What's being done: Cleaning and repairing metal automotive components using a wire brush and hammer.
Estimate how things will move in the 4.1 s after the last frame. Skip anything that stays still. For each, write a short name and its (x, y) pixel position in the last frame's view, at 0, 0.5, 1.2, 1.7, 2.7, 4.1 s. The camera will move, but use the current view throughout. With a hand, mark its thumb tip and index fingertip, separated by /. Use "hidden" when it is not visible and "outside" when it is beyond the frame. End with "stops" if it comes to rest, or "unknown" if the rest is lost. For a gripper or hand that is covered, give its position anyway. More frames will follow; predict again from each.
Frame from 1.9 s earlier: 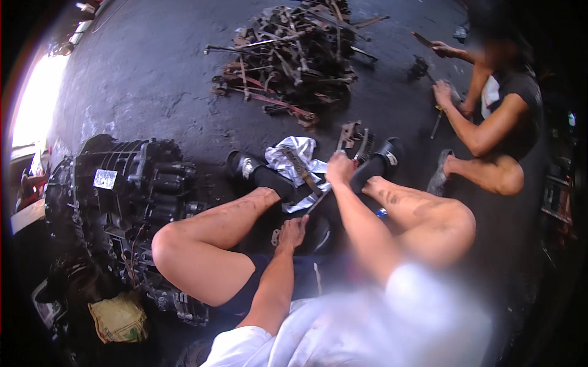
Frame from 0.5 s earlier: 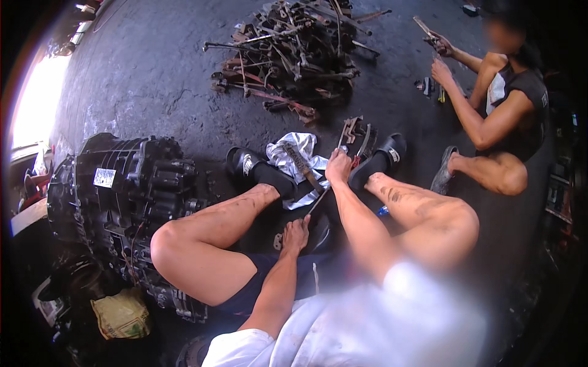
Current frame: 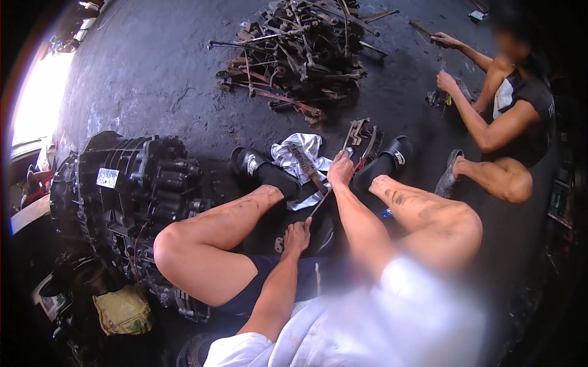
metal linkage rod with end brackets: (330, 187) (327, 188) (344, 168) (320, 168) (310, 158) (301, 157)
wooden-handled wire brush: (307, 167) (307, 167) (314, 168) (367, 188) (284, 181) (321, 206)
left hand: (309, 215)/(304, 226) (308, 217)/(303, 227) (314, 220)/(309, 204) (286, 202)/(285, 197) (260, 169)/(271, 178) (254, 171)/(261, 172)
right hand: (339, 148)/(338, 154) (339, 149)/(338, 155) (320, 169)/(323, 170) (364, 191)/(374, 189) (307, 182)/(304, 164) (339, 193)/(333, 174)

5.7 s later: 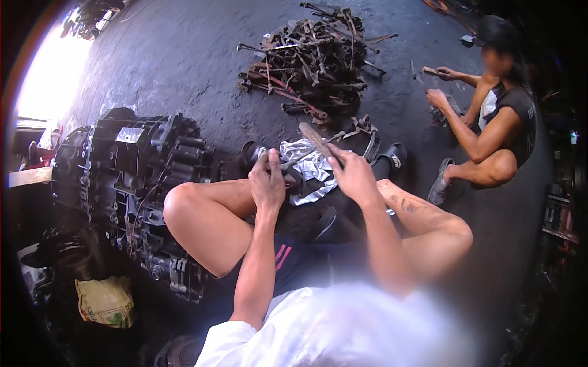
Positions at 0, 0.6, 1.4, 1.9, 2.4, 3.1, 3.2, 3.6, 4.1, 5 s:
metal linkage rod with end brackets: (314, 150) (310, 148) (319, 143) (317, 138) (326, 137) (326, 137) (346, 134) (322, 142) (334, 137) (323, 144)
wooden-handled wire brush: (322, 146) (342, 138) (353, 120) (322, 130) (359, 106) (343, 125) (320, 134) (343, 125) (384, 107) (347, 138)
left hand: (274, 149)/(278, 155) (276, 153)/(280, 166) (286, 150)/(275, 164) (293, 137)/(284, 157) (292, 135)/(283, 154) (294, 134)/(286, 151) (300, 136)/(291, 152) (288, 134)/(278, 153) (288, 135)/(280, 155) (295, 132)/(288, 150)
right hand: (332, 158)/(333, 145) (355, 149)/(354, 139) (349, 108)/(347, 92) (345, 85)/(331, 104) (375, 79)/(360, 97) (363, 93)/(348, 112) (332, 104)/(326, 121) (360, 101)/(349, 117) (386, 89)/(379, 80) (368, 104)/(352, 118)

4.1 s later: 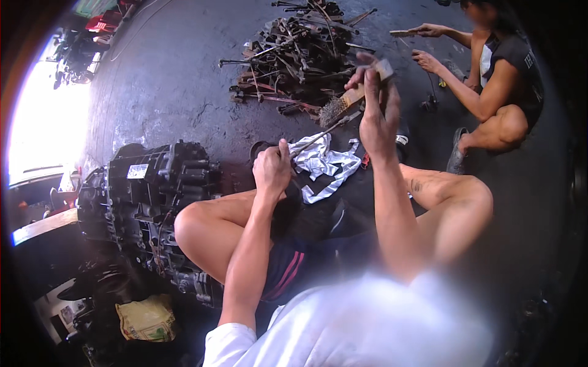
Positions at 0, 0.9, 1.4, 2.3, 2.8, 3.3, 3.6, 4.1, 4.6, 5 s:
metal linkage rod with end brackets: (325, 132) (314, 142) (310, 144) (294, 148) (316, 136) (322, 134) (314, 129) (316, 124) (312, 123) (319, 134)
wooden-handled wire brush: (355, 94) (330, 133) (330, 127) (320, 115) (353, 129) (348, 78) (314, 149) (295, 132) (299, 142) (361, 120)
left hand: (278, 141)/(277, 161) (283, 137)/(282, 155) (279, 142)/(278, 161) (280, 142)/(278, 161) (286, 138)/(284, 155) (290, 141)/(289, 153) (274, 141)/(273, 158) (274, 132)/(273, 149) (270, 131)/(270, 148) (299, 154)/(291, 158)
right hand: (350, 75)/(344, 66) (342, 93)/(333, 111) (365, 88)/(350, 95) (353, 89)/(334, 100) (400, 84)/(376, 92) (377, 102)/(380, 99) (325, 176)/(327, 163) (308, 162)/(306, 139) (314, 166)/(311, 145) (367, 130)/(369, 125)

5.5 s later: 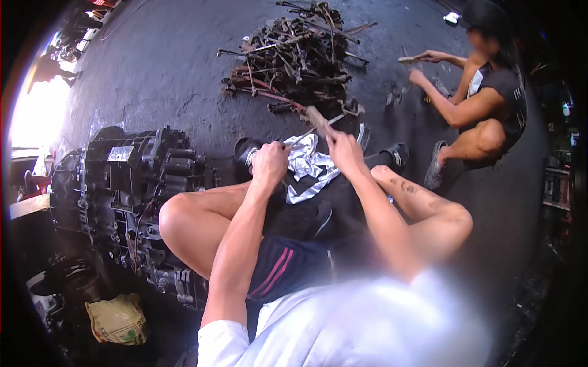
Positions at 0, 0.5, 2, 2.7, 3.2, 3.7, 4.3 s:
metal linkage rod with end brackets: (308, 133) (307, 139) (314, 143) (309, 145) (318, 152) (307, 149) (320, 160)
wooden-handled wire brush: (324, 128) (322, 135) (320, 146) (307, 158) (330, 142) (315, 154) (349, 150)
left hand: (293, 147)/(286, 150) (299, 154)/(295, 160) (294, 162)/(299, 171) (294, 161)/(297, 169) (299, 164)/(304, 171) (294, 164)/(300, 167) (305, 183)/(308, 184)
right hand: (332, 137)/(333, 128) (332, 148)/(334, 144) (326, 160)/(326, 148) (317, 169)/(315, 157) (328, 161)/(328, 149) (320, 164)/(320, 151) (355, 167)/(356, 153)

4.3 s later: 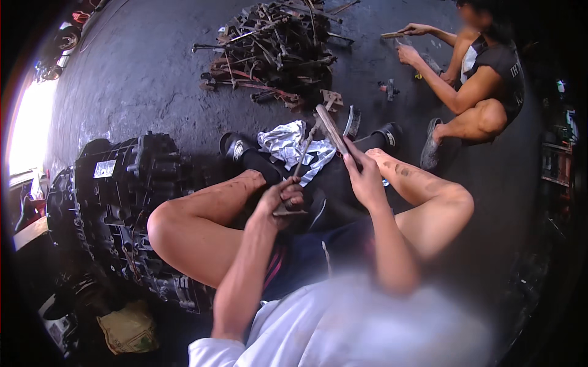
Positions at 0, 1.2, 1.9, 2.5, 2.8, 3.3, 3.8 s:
metal linkage rod with end brackets: (305, 150) (302, 152) (309, 150) (317, 131) (317, 134) (330, 119) (276, 90)
wooden-handled wire brush: (335, 136) (311, 149) (312, 135) (360, 122) (363, 128) (378, 144) (366, 131)
left hand: (292, 175)/(296, 176) (286, 177)/(287, 177) (297, 178)/(293, 183) (278, 155)/(292, 153) (298, 138)/(308, 142) (291, 114)/(299, 127) (205, 66)/(225, 86)
right hand: (343, 153)/(343, 138) (317, 163)/(311, 148) (316, 145)/(315, 132) (370, 134)/(373, 119) (373, 145)/(375, 125) (387, 156)/(388, 142) (383, 136)/(374, 122)

